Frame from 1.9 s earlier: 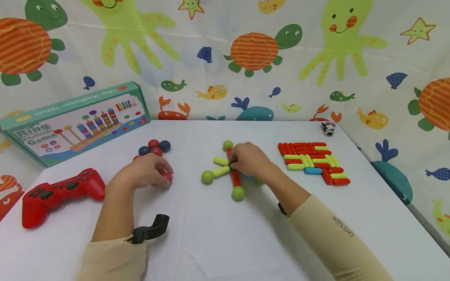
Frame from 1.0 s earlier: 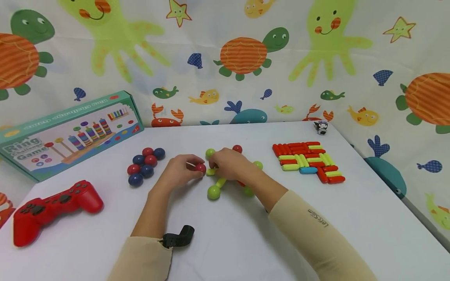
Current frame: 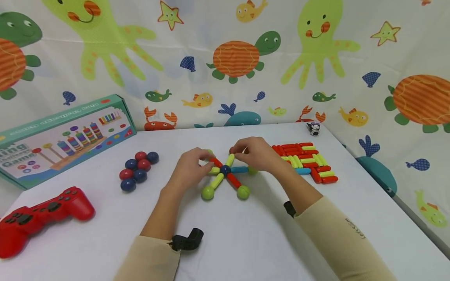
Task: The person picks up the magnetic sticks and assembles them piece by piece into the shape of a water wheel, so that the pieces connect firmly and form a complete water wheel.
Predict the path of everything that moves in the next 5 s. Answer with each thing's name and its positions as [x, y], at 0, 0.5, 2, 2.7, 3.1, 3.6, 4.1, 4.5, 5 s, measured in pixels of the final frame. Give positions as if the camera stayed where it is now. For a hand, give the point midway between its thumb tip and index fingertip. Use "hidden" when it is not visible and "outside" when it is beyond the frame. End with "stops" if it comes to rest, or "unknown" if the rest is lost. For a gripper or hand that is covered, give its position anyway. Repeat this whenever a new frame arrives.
magnetic stick and ball wheel assembly: [226, 170] [226, 170] [222, 171] [223, 175] [223, 177] [223, 179] stops
yellow magnetic stick: [283, 168] [283, 168] [252, 165] [237, 167] [232, 168] [220, 163] stops
blue magnetic stick: [303, 171] [303, 171] [303, 171] [303, 171] [303, 171] [297, 170] [279, 172] [251, 169] [244, 172]
left hand: [209, 162] [224, 170] [222, 172] [223, 176] [222, 179] stops
right hand: [230, 156] [282, 165] [251, 166] [242, 167] [246, 168] [295, 171] [276, 175] [248, 166] [241, 172]

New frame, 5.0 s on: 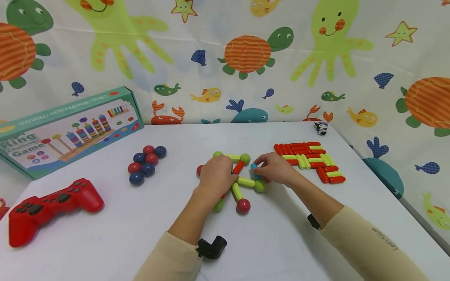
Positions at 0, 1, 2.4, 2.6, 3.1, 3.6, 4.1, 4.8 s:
blue magnetic stick: [255, 170] [233, 157] stops
red magnetic stick: [292, 162] [288, 162] [251, 164] [249, 165] [241, 160] stops
yellow magnetic stick: [289, 157] [289, 157] [289, 157] [289, 157] [287, 157] [286, 157] [282, 161] [255, 160]
right hand: [249, 169] [284, 164] [244, 167] [241, 165] [261, 155] [281, 160] [277, 165] [249, 158]

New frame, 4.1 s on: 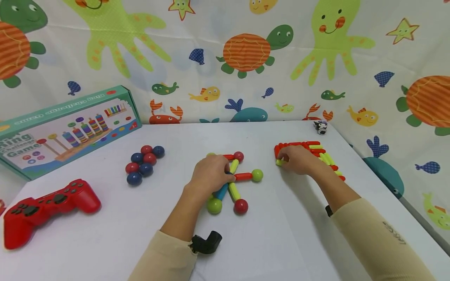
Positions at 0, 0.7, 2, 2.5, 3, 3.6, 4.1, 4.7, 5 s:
yellow magnetic stick: [281, 162] [254, 161] [202, 163] stops
red magnetic stick: [277, 150] hidden [277, 153] [269, 151] [257, 166] [247, 166] [236, 159] stops
right hand: [276, 165] [248, 158] [271, 147] [264, 152] [251, 161] [240, 163] [244, 155] [275, 148] [267, 149]

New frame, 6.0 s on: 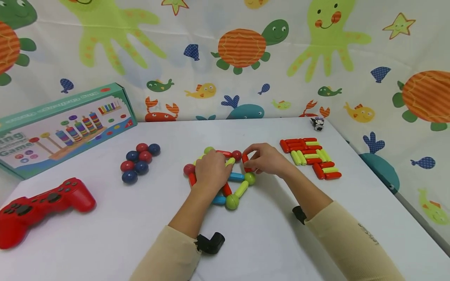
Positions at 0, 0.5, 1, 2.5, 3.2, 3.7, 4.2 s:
magnetic stick and ball wheel assembly: [221, 175] [221, 174] [221, 175] [221, 170] [224, 166] stops
red magnetic stick: [284, 146] [284, 146] [284, 146] [281, 144] [248, 144] [233, 146] [222, 154]
left hand: [224, 171] [223, 164] [224, 167] [219, 169] [221, 164] [192, 149] [120, 155]
right hand: [240, 161] [239, 163] [238, 164] [279, 143] [244, 145] [227, 148] [217, 159]

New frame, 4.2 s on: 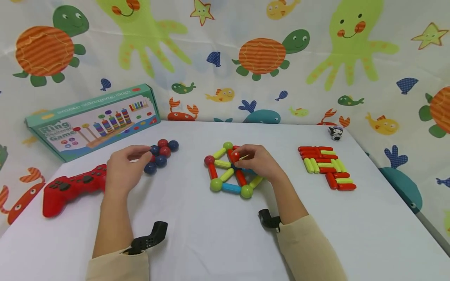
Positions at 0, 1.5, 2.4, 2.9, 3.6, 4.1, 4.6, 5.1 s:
dark blue magnetic ball: [150, 168] [191, 147] [240, 147] stops
yellow magnetic stick: [309, 165] [309, 165] [309, 165] [309, 165] [309, 165] [309, 165] [309, 165] [299, 164]
left hand: [144, 148] [185, 146] [235, 147] stops
right hand: [230, 159] [231, 159] [232, 159] [234, 160] [236, 160] [274, 147] [306, 159] [295, 163]

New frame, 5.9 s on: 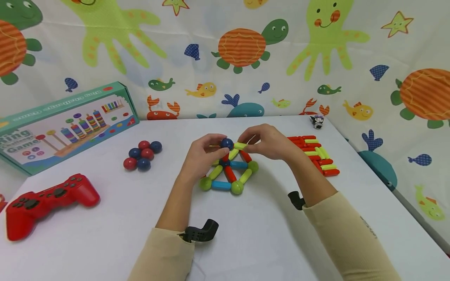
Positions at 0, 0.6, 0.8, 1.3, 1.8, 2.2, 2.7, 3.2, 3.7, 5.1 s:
yellow magnetic stick: [301, 156] [301, 156] [301, 156] [298, 157] [289, 159] [281, 163] [256, 157] stops
dark blue magnetic ball: [143, 165] [143, 165] [143, 165] [143, 165] [143, 165] [143, 165] [143, 165] [143, 165] [143, 165] [202, 136]
right hand: [237, 147] [277, 142] [290, 149] [292, 151] [286, 157] [274, 162] [253, 155] [250, 156] stops

